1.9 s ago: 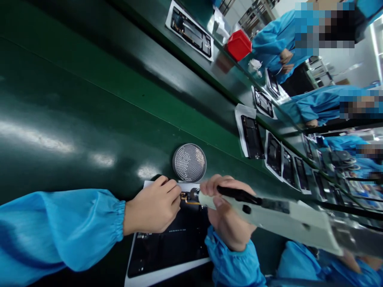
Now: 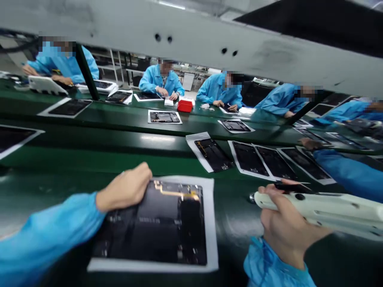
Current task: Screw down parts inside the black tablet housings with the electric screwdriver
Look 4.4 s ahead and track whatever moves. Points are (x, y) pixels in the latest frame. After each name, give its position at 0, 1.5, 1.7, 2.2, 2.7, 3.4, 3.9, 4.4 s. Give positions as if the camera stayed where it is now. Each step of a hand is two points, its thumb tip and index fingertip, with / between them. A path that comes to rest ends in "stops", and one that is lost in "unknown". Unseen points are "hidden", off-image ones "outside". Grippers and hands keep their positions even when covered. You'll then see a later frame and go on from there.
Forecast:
white electric screwdriver: (320, 210) (318, 191) (360, 209) (259, 183) (222, 192) (197, 199) (192, 199) (194, 201)
black tablet housing on white sheet: (153, 223) (124, 151) stops
black tablet housing on white sheet: (214, 154) (213, 156) (200, 217) outside outside outside stops
left hand: (146, 179)/(148, 184) (204, 159)/(201, 159) (172, 206)/(171, 195) (136, 251)/(147, 249) (133, 267)/(147, 267) (152, 236)/(155, 242) (154, 238)/(155, 245) (158, 237)/(158, 241)
right hand: (268, 187)/(286, 187) (284, 180)/(289, 178) (309, 188)/(317, 187) (232, 179)/(242, 171) (196, 188)/(205, 175) (177, 200)/(178, 191) stops

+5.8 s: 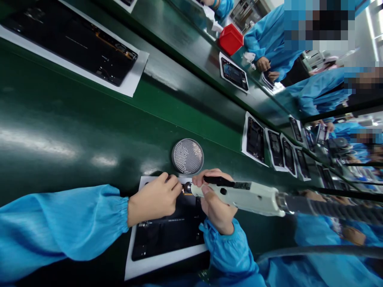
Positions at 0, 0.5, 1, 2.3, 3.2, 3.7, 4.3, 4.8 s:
white electric screwdriver: (238, 196) (236, 196) (247, 176) (236, 193) (264, 188) (279, 186) (241, 198) (236, 196)
left hand: (175, 194)/(172, 193) (177, 195)/(173, 192) (178, 195)/(178, 190) (175, 195)/(174, 191) (166, 184)/(171, 182) (165, 182)/(169, 178) (171, 187)/(173, 182) (171, 187)/(172, 184)
right hand: (202, 184)/(208, 176) (199, 185)/(203, 181) (215, 165)/(220, 160) (200, 184)/(204, 175) unknown

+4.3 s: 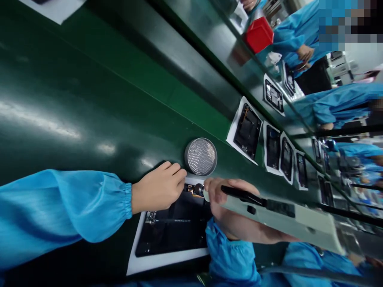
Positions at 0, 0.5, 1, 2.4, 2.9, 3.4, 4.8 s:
white electric screwdriver: (272, 214) (263, 211) (264, 213) (343, 240) outside (312, 177) (306, 197)
black tablet housing on white sheet: (174, 222) (174, 222) (174, 222) (174, 222) (174, 110) outside outside
black tablet housing on white sheet: (247, 132) (247, 132) (247, 132) (247, 132) (247, 132) (222, 108) (178, 223)
left hand: (179, 186)/(181, 180) (179, 185)/(180, 183) (180, 186)/(179, 184) (175, 182)/(175, 184) (187, 41)/(181, 56) (194, 113)/(190, 110) (165, 186)/(171, 185)
right hand: (308, 234)/(235, 183) (293, 226)/(223, 182) (294, 228)/(222, 185) (365, 260)/(288, 187) outside (295, 167)/(296, 161) (257, 175)/(268, 167)

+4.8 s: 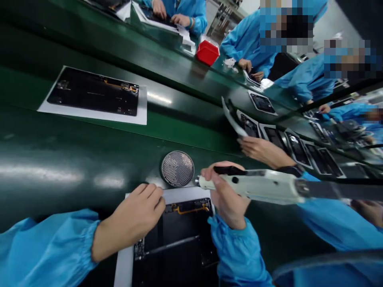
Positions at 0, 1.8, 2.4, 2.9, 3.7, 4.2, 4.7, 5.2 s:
white electric screwdriver: (251, 185) (274, 179) (295, 197) (232, 207) (218, 208) (222, 208) (223, 192) (223, 179)
black tablet housing on white sheet: (174, 243) (186, 227) (168, 243) stops
left hand: (151, 207)/(158, 205) (164, 197)/(170, 199) (166, 201)/(169, 202) (172, 205)/(171, 204) (172, 210)/(167, 212) (173, 215)/(173, 208) (171, 216)/(175, 207) (171, 219)/(176, 205)
right hand: (214, 176)/(220, 167) (253, 171)/(239, 161) (254, 183)/(246, 173) (195, 198)/(197, 188) (186, 200)/(188, 191) (191, 198)/(193, 189) unknown

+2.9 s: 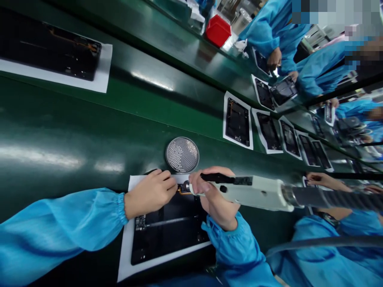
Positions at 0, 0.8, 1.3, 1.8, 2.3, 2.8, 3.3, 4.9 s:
white electric screwdriver: (242, 191) (228, 192) (232, 192) (232, 177) (233, 164) (244, 169) (228, 189) hidden
black tablet housing on white sheet: (171, 223) (171, 223) (171, 223) (171, 223) (171, 223) (171, 223) (171, 223) (118, 92)
left hand: (175, 190)/(174, 189) (175, 194)/(169, 196) (176, 199)/(176, 192) (174, 200)/(177, 191) (174, 203)/(179, 190) (173, 201)/(177, 190) (173, 201)/(174, 193) (116, 28)/(117, 42)
right hand: (202, 182)/(205, 172) (193, 184)/(196, 175) (198, 182)/(201, 174) unknown

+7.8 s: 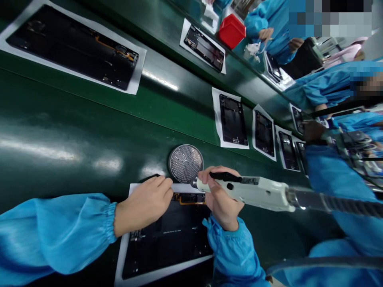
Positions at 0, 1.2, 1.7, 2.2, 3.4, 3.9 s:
white electric screwdriver: (247, 191) (258, 221) (244, 217) hidden (246, 187) (246, 186)
left hand: (164, 195)/(165, 200) (174, 195)/(173, 194) (173, 202)/(169, 201) (172, 203)/(168, 202) (174, 206)/(177, 198) (174, 196)/(171, 199)
right hand: (210, 178)/(214, 172) (209, 200)/(215, 193) (200, 200)/(203, 192) unknown

